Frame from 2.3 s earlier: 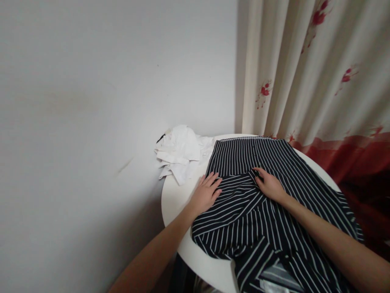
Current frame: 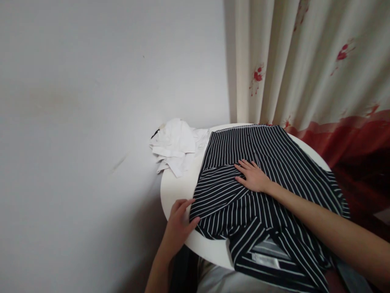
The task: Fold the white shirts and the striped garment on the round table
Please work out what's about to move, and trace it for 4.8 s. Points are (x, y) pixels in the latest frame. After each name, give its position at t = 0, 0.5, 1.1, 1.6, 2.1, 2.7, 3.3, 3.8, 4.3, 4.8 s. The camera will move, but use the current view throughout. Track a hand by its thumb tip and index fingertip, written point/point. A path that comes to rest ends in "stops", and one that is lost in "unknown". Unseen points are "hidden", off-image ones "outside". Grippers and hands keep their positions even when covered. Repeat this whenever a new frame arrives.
black and white striped garment: (261, 196) (262, 197) (258, 194) (257, 200) (254, 203) (254, 200) (251, 193) stops
left hand: (194, 214)/(195, 200) (191, 224)/(198, 222) (214, 195)/(215, 181) (216, 194)/(216, 180) (228, 165)/(233, 159) (233, 168)/(234, 160) stops
right hand: (235, 177)/(235, 165) (235, 177)/(234, 165) (230, 173)/(228, 160) (228, 178)/(231, 166) (232, 175)/(233, 164) (240, 167)/(243, 159) (333, 165)/(324, 163) (341, 187)/(334, 188) (341, 209)/(341, 213) (341, 167)/(330, 165)

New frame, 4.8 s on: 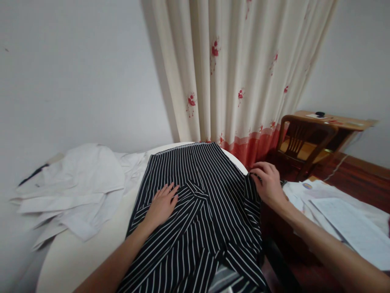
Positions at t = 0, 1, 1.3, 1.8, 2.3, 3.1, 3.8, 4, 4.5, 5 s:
left hand: (176, 196)/(178, 187) (177, 196)/(179, 187) (176, 196)/(179, 187) (177, 196)/(179, 187) (177, 196)/(178, 187) (237, 282)/(251, 250) (257, 221)/(260, 203) (226, 171)/(231, 171) (215, 189)/(212, 169) (210, 192)/(214, 182)
right hand: (252, 175)/(248, 175) (253, 189)/(251, 181) (248, 187)/(244, 178) (273, 174)/(272, 173) (301, 165)/(299, 164) unknown

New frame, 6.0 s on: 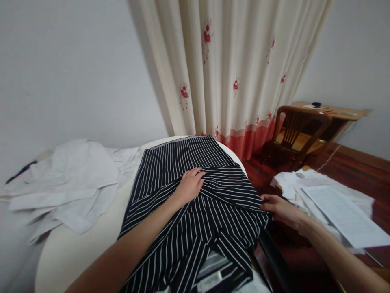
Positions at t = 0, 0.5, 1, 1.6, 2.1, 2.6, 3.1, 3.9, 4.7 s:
black and white striped garment: (194, 208) (193, 209) (194, 208) (194, 207) (194, 208) (195, 210) (196, 211) (197, 215) (192, 199)
left hand: (201, 180)/(205, 174) (205, 187)/(206, 177) (200, 181)/(203, 174) (190, 180)/(192, 176) (191, 189)/(197, 184) (204, 191)/(206, 179) (203, 193)/(205, 179) outside/(202, 273) (183, 226)/(186, 220)
right hand: (259, 209)/(260, 204) (252, 180)/(248, 173) (226, 178)/(228, 167) (220, 196)/(217, 191) (229, 200)/(230, 204) (227, 175)/(228, 166) (238, 179)/(232, 170) (253, 254)/(242, 234) (242, 231)/(237, 229)

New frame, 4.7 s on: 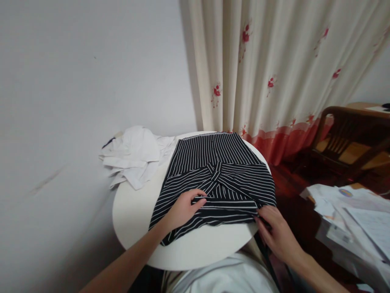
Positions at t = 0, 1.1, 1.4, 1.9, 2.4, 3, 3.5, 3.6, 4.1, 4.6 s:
left hand: (205, 199)/(207, 196) (175, 232)/(173, 232) (174, 229)/(171, 227) (170, 229)/(165, 233) (158, 231)/(156, 236) (218, 223)/(221, 201) (208, 227)/(212, 203) (196, 229)/(199, 206) (163, 240)/(162, 240) (165, 228)/(163, 237)
right hand: (257, 220)/(253, 216) (266, 218)/(269, 204) (275, 220)/(272, 208) (281, 212)/(281, 217) (281, 212)/(282, 215) (233, 209)/(225, 192) (244, 211)/(239, 194) (266, 213)/(261, 198) (285, 208)/(284, 200) (238, 194)/(240, 192)

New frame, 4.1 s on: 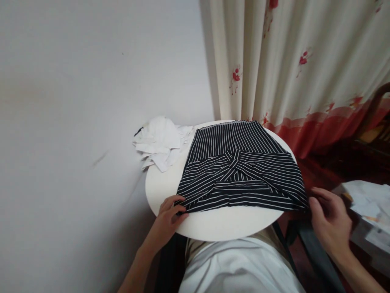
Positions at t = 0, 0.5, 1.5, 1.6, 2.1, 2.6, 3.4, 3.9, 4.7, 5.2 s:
black and white striped garment: (236, 167) (235, 165) (234, 164) (235, 164) (232, 163) (234, 163) (234, 164) (234, 164) (235, 162) (230, 148)
left hand: (185, 213)/(185, 213) (186, 204)/(185, 211) (220, 208)/(225, 188) (231, 215)/(234, 190) (211, 220)/(218, 196) (181, 200)/(204, 195) (180, 205)/(192, 198) (180, 204)/(189, 200) (183, 186)/(184, 188) (190, 142)/(188, 148)
right hand: (311, 198)/(310, 190) (256, 180)/(259, 179) (244, 198)/(235, 181) (242, 205)/(235, 185) (279, 217)/(275, 192) (290, 205)/(297, 193) (315, 205)/(306, 197) (314, 207)/(301, 203) (307, 183)/(299, 182) (274, 131)/(277, 139)

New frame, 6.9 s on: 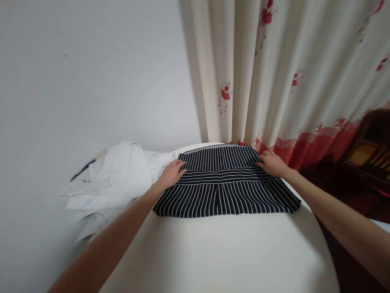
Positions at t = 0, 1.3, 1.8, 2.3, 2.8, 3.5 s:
black and white striped garment: (223, 182) (222, 226) (218, 226) (219, 224) (218, 226) (225, 227)
left hand: (187, 169)/(188, 165) (178, 212)/(180, 198) (173, 210)/(175, 197) (173, 210)/(176, 197) (173, 210)/(176, 197) (147, 203)/(153, 198)
right hand: (257, 163)/(257, 163) (265, 189)/(260, 178) (258, 168)/(261, 169) (260, 170)/(261, 164) (255, 176)/(254, 167) (274, 188)/(271, 189)

